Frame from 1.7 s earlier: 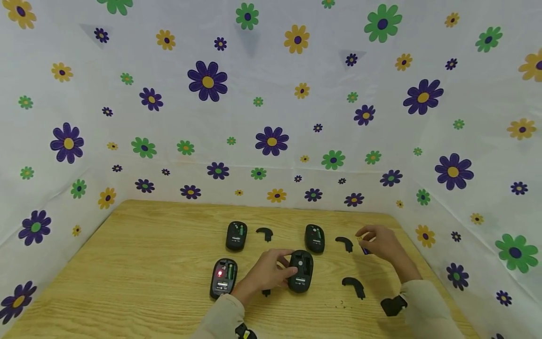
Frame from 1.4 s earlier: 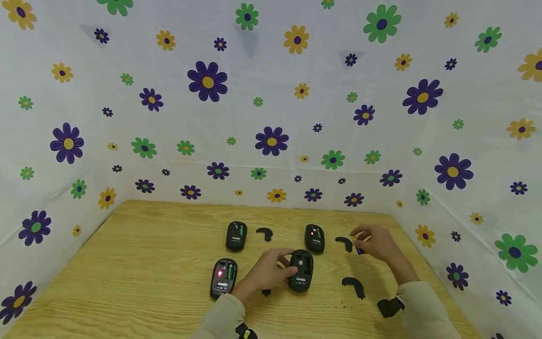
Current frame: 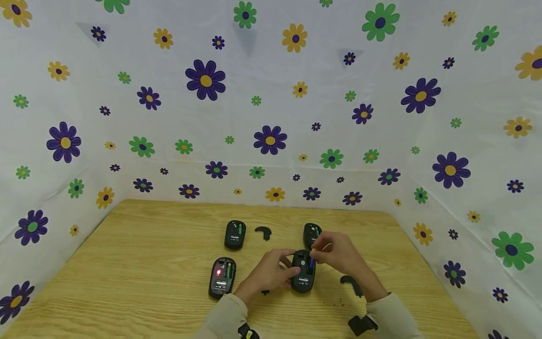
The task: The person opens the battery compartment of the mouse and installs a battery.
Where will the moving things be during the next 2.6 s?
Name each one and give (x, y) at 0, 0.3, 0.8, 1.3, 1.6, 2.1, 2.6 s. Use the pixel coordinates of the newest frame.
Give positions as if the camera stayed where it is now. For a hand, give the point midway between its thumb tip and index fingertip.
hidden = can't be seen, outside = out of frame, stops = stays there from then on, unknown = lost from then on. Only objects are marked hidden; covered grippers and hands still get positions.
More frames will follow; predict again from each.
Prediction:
black wireless mouse: (302, 271) (303, 271) (303, 269) (304, 270) (305, 272) (309, 278) (314, 280)
blue and yellow battery: (313, 262) (310, 264) (309, 264) (310, 267) (311, 269) (314, 274) (319, 276)
left hand: (301, 258) (301, 258) (301, 255) (302, 255) (304, 258) (307, 264) (309, 267)
right hand: (312, 249) (309, 253) (307, 247) (306, 251) (307, 254) (310, 260) (316, 262)

